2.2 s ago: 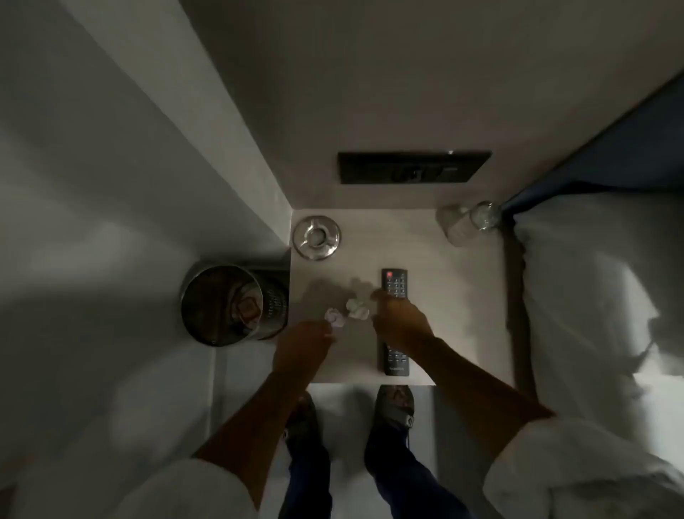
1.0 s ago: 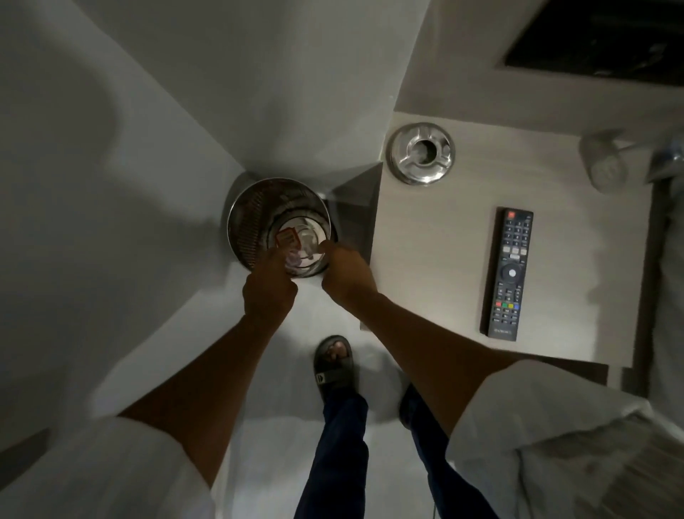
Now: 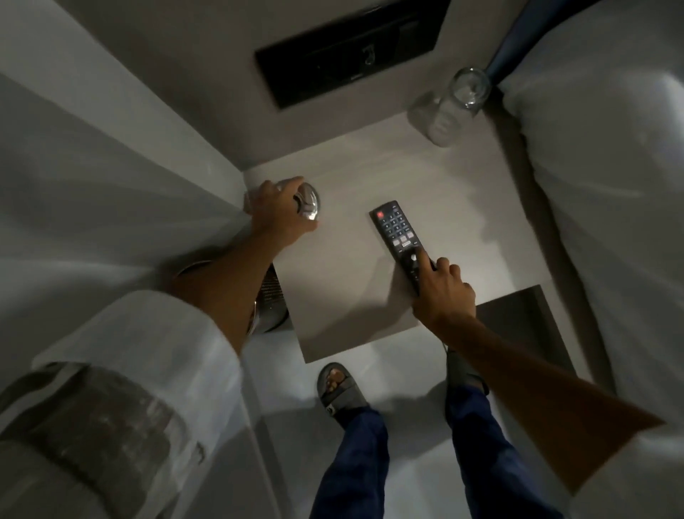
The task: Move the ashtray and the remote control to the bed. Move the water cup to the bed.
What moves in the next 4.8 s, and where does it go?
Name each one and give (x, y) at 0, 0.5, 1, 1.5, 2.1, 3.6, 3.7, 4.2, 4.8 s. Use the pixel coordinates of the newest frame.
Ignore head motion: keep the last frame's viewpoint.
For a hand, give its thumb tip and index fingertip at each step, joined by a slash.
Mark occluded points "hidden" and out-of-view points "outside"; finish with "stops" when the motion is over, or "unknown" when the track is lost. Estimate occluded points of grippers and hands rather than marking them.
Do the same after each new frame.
round metal ashtray: (298, 201) (470, 290) outside outside stops
black remote control: (407, 250) (590, 310) outside outside hidden outside outside hidden hidden
clear drinking glass: (457, 106) (457, 106) (457, 106) (457, 106) (461, 95) outside outside stops
left hand: (316, 224)/(301, 182) (497, 329)/(487, 256) outside outside (427, 206)/(423, 145) outside outside (511, 421)/(452, 364) outside
right hand: (413, 304)/(421, 250) (578, 366)/(604, 321) outside outside (487, 131)/(475, 71) outside outside outside outside

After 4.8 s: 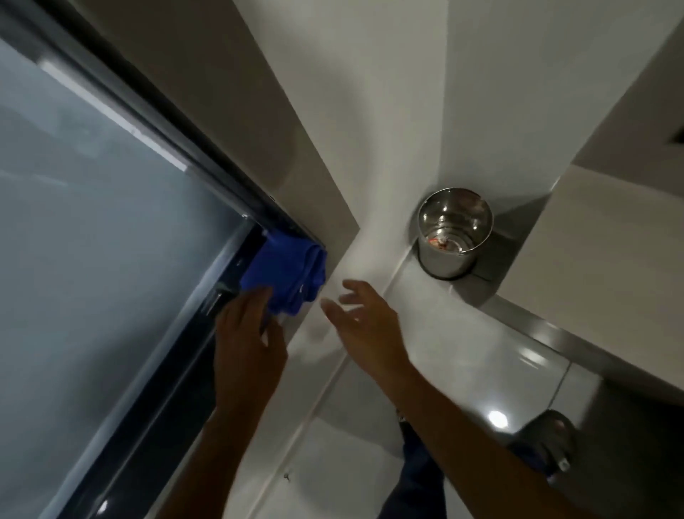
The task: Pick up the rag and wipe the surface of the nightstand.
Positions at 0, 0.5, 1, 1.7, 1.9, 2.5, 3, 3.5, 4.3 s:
folded blue rag: (284, 272) (317, 293) (511, 353) outside outside outside (637, 306) outside (678, 308)
left hand: (273, 320)/(273, 295) (294, 316)/(286, 297) (522, 334)/(515, 322) outside outside/(681, 327) (573, 287)/(572, 258) stops
right hand: (325, 300)/(340, 281) (326, 290)/(333, 294) (551, 344)/(550, 329) outside outside (665, 342)/outside (616, 297)/(647, 284) outside (654, 306)/(680, 288)

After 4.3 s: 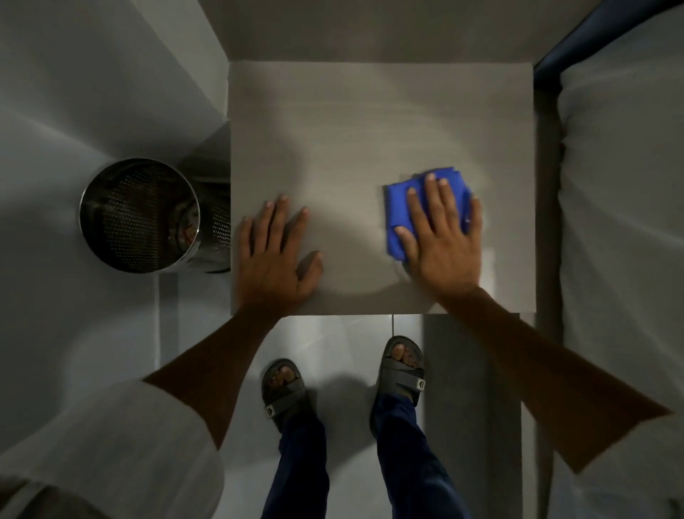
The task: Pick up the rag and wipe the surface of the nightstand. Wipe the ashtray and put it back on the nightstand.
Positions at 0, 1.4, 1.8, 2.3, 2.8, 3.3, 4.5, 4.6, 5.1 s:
folded blue rag: (429, 211) (309, 95) (264, 198) (412, 283) (363, 289) (388, 352) outside outside outside
left hand: (314, 254)/(299, 210) (319, 257)/(302, 213) (265, 312)/(240, 272) (291, 333)/(270, 283) (314, 303)/(310, 285) (387, 340)/(374, 329) outside outside outside
right hand: (402, 231)/(417, 192) (279, 116)/(292, 77) (242, 224)/(245, 180) (383, 296)/(405, 257) (352, 292)/(361, 259) (394, 352)/(432, 323) outside outside outside

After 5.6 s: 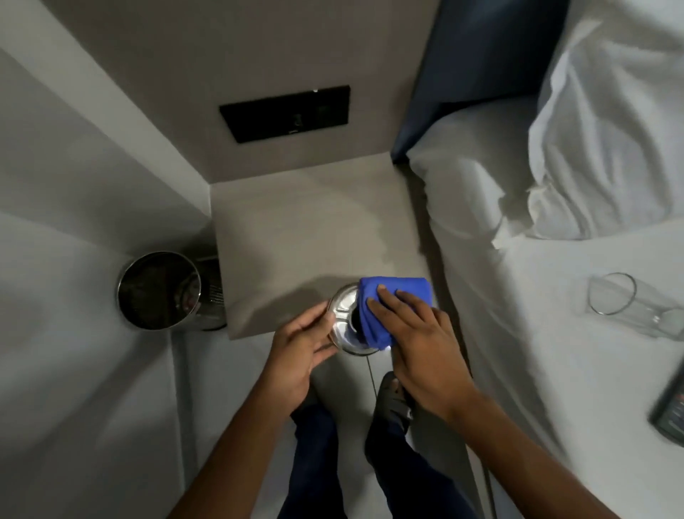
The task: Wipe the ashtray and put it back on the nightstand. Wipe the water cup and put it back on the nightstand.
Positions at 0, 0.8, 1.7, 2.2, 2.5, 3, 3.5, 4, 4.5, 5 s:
round metal ashtray: (353, 319) (251, 288) (239, 204) stops
clear drinking glass: (636, 305) (636, 305) (636, 305) (636, 305) (636, 305) (646, 318) (519, 306) (400, 265) (343, 298) (312, 272)
folded blue rag: (392, 308) (275, 283) (314, 285) (372, 286) (502, 306) outside (596, 285) (449, 286) (375, 251) (348, 287)
left hand: (333, 313)/(339, 301) (242, 280)/(245, 267) (259, 238)/(250, 211) (349, 244)/(354, 254) (498, 298)/(491, 254) (657, 334)/outside (561, 288)/(544, 286) (418, 246)/(413, 250) (365, 313)/(344, 255) (323, 276)/(306, 249)
right hand: (394, 344)/(369, 299) (268, 314)/(251, 275) (326, 285)/(302, 261) (383, 276)/(391, 256) (501, 297)/(508, 289) outside (591, 283)/(604, 255) (447, 287)/(458, 249) (375, 268)/(363, 234) (349, 275)/(339, 254)

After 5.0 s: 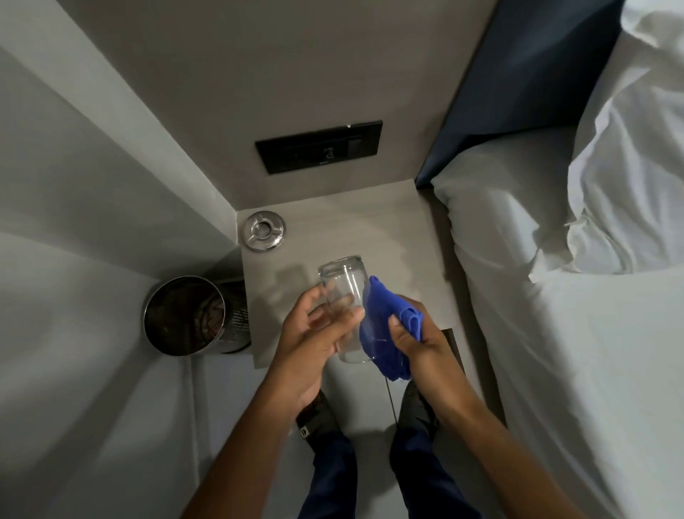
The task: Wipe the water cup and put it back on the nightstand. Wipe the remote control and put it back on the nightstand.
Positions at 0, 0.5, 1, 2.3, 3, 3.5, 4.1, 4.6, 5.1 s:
black remote control: outside outside outside outside outside (543, 336) (397, 282) (361, 343) (345, 336)
clear drinking glass: (348, 308) (380, 269) (384, 201) (396, 190) stops
folded blue rag: (389, 327) (430, 297) (496, 305) outside outside (627, 283) (455, 364) (483, 310) (356, 315)
left hand: (364, 316)/(343, 285) (403, 284)/(377, 259) (402, 216)/(378, 196) (655, 384)/(650, 358) outside (570, 321)/(566, 319) (395, 288)/(416, 293) (401, 352)/(376, 317) (339, 320)/(360, 301)
right hand: (390, 315)/(380, 293) (426, 306)/(421, 271) (498, 307)/(497, 289) outside outside (602, 314)/(601, 261) (461, 414)/(434, 353) (482, 322)/(472, 274) (368, 350)/(349, 301)

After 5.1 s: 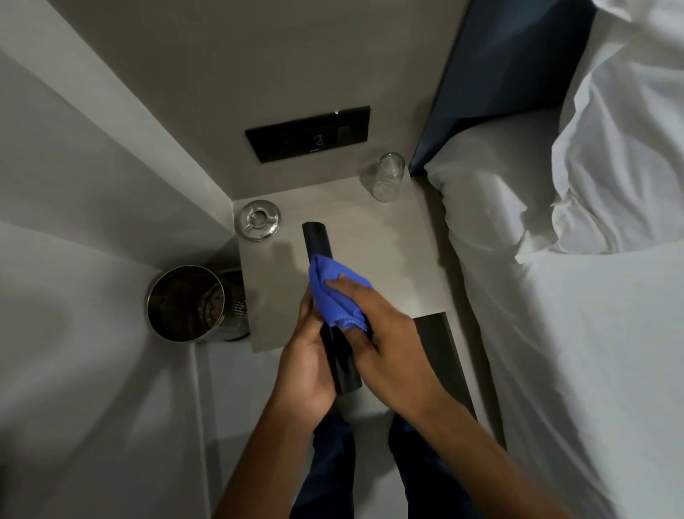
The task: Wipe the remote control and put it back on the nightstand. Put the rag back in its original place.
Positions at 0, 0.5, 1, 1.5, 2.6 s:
black remote control: (331, 316) (329, 288) (338, 274) stops
folded blue rag: (338, 293) (369, 378) (461, 327) (446, 326) outside
left hand: (324, 299)/(345, 282) (345, 294)/(330, 282) (351, 277)/(329, 279) (374, 285)/(378, 292) outside
right hand: (350, 326)/(331, 279) (372, 370)/(360, 346) (466, 321)/(457, 301) (456, 309)/(447, 290) outside

